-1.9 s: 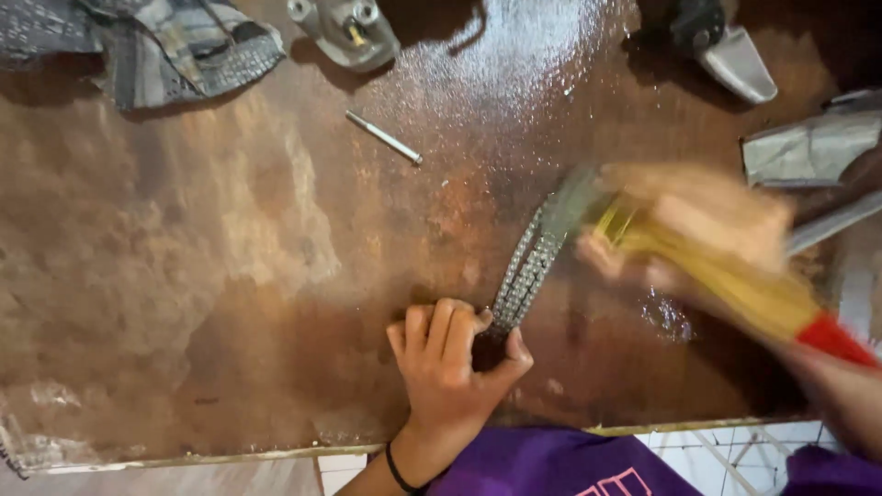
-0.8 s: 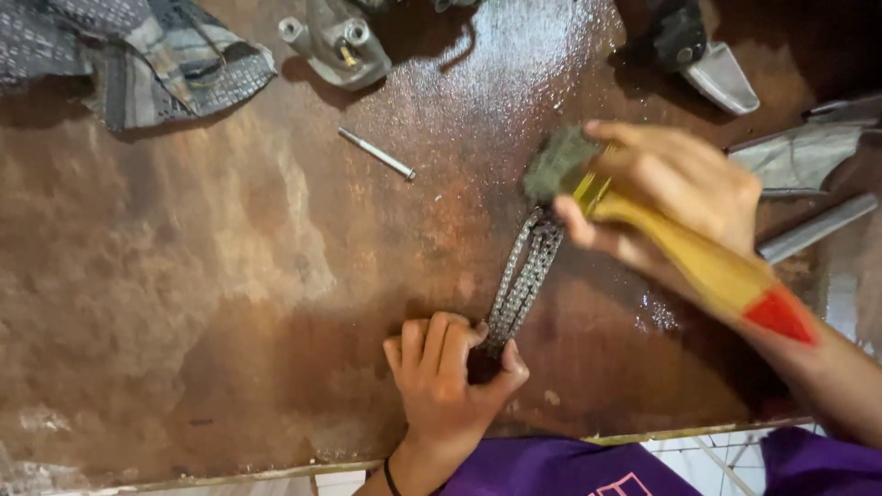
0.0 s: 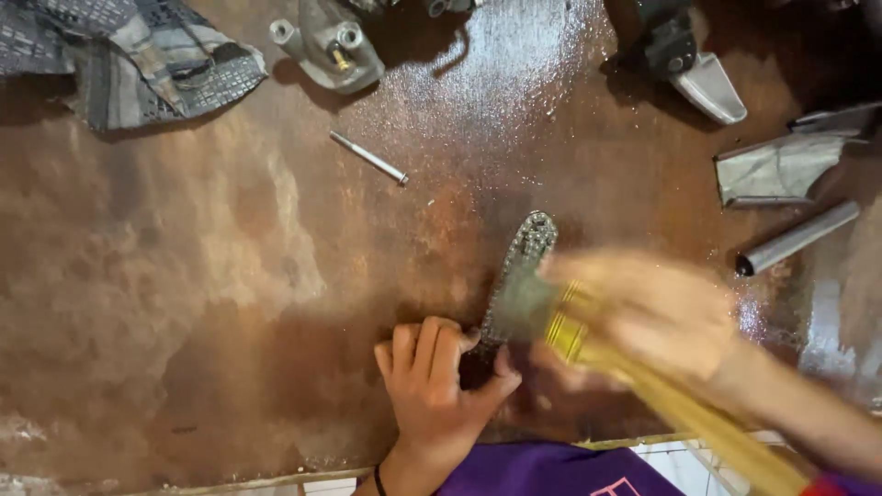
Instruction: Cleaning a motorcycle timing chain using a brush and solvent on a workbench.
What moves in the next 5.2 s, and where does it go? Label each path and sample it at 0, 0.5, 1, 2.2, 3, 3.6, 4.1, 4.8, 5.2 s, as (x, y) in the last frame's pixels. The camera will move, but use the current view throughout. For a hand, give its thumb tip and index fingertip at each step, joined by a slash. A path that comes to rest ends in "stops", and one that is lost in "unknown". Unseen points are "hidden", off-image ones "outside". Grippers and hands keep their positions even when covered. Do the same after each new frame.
silver metal timing chain: (517, 273) (513, 286) (509, 285) (518, 283) (510, 291) (512, 292) (521, 271) (510, 284) (507, 282)
yellow paintbrush with red-tipped handle: (648, 384) (659, 364) (679, 370) (693, 256) (684, 339) (676, 293) (594, 386) (637, 361) (666, 271)
right hand: (561, 273)/(584, 249) (598, 304)/(574, 276) (566, 303)/(593, 274) (587, 227)/(607, 175) (633, 238)/(580, 246) (524, 352)/(547, 331) (548, 301)/(560, 283) (552, 350)/(568, 306) (563, 272)/(566, 236)

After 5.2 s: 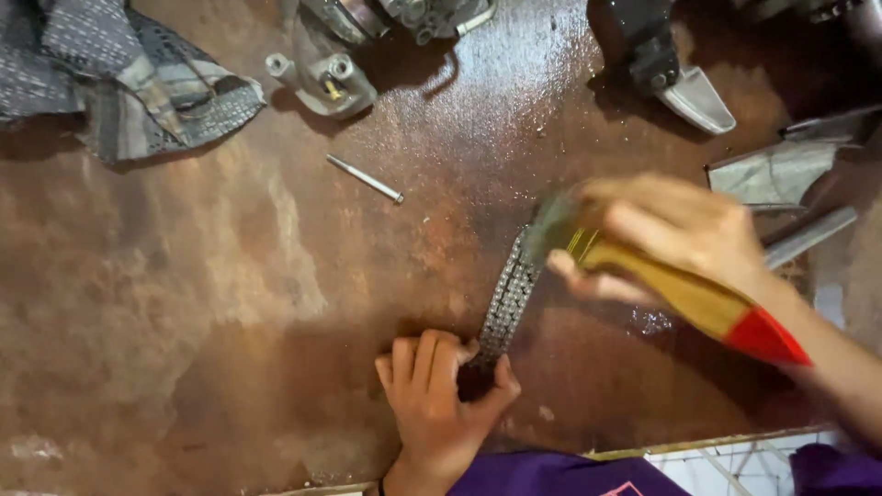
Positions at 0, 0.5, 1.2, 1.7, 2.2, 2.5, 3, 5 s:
silver metal timing chain: (510, 293) (514, 288) (526, 269) (511, 277) (523, 249) (521, 253) (514, 266) (521, 236)
yellow paintbrush with red-tipped handle: (661, 280) (662, 276) (690, 189) (671, 341) (595, 362) (594, 342) (638, 255) hidden
left hand: (503, 362)/(471, 356) (507, 354)/(475, 350) (504, 343)/(479, 328) (499, 340)/(469, 324) (498, 335)/(467, 318) (497, 331)/(468, 320) (502, 330)/(471, 316) (461, 266)/(445, 251)
right hand: (562, 282)/(564, 247) (576, 243)/(604, 218) (593, 208)/(613, 179) (590, 278)/(568, 234) (570, 316)/(536, 261) (562, 306)/(536, 264) (579, 269)/(568, 241) unknown

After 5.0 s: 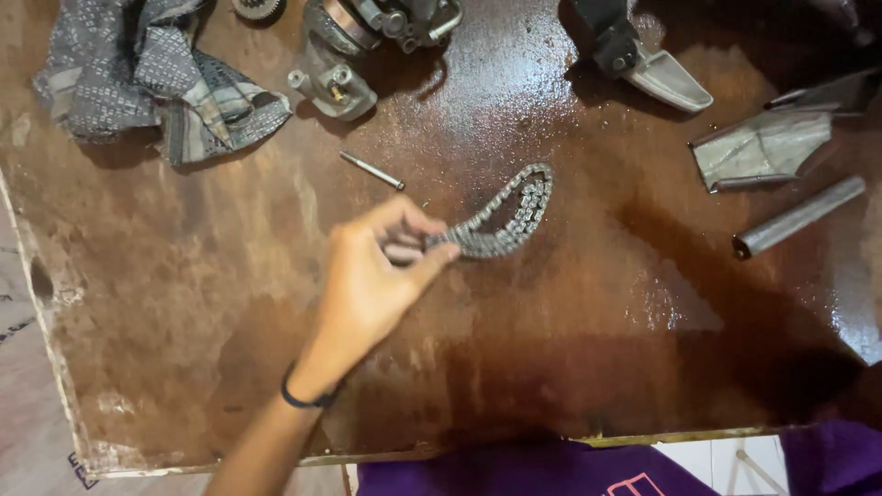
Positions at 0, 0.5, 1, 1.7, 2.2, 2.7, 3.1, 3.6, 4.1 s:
silver metal timing chain: (507, 223) (455, 267) (446, 270) (455, 266) (461, 261) (469, 247) (471, 264) (478, 248) (471, 241)
yellow paintbrush with red-tipped handle: hidden hidden hidden (503, 189) (590, 204) (538, 267) (541, 241) (596, 199) (552, 177)
left hand: (454, 250)/(440, 237) (455, 361)/(455, 348) (455, 331)/(432, 296) (466, 327)/(457, 307) (457, 339)/(450, 323) (461, 347)/(451, 322) (469, 358)/(471, 319) (461, 341)/(457, 320) (466, 334)/(460, 318)

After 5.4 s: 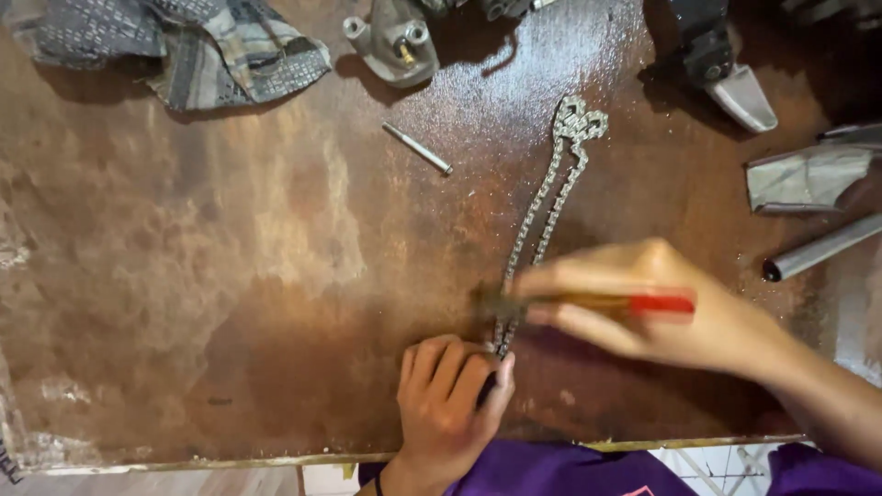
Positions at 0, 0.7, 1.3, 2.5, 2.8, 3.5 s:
silver metal timing chain: (546, 214) (543, 219) (541, 229) (536, 227) (542, 243) (539, 249)
yellow paintbrush with red-tipped handle: (590, 302) (803, 142) (655, 242) (718, 279) (653, 170) (626, 236)
left hand: (509, 362)/(494, 364) (471, 364)/(475, 333) (461, 325)/(471, 299) (544, 343)/(544, 303) (526, 347)/(535, 311) (526, 340)/(542, 315)
right hand: (556, 293)/(535, 267) (738, 149)/(771, 90) (597, 219)/(578, 179) (604, 264)/(588, 219) (585, 201)/(571, 170) (568, 233)/(551, 194)

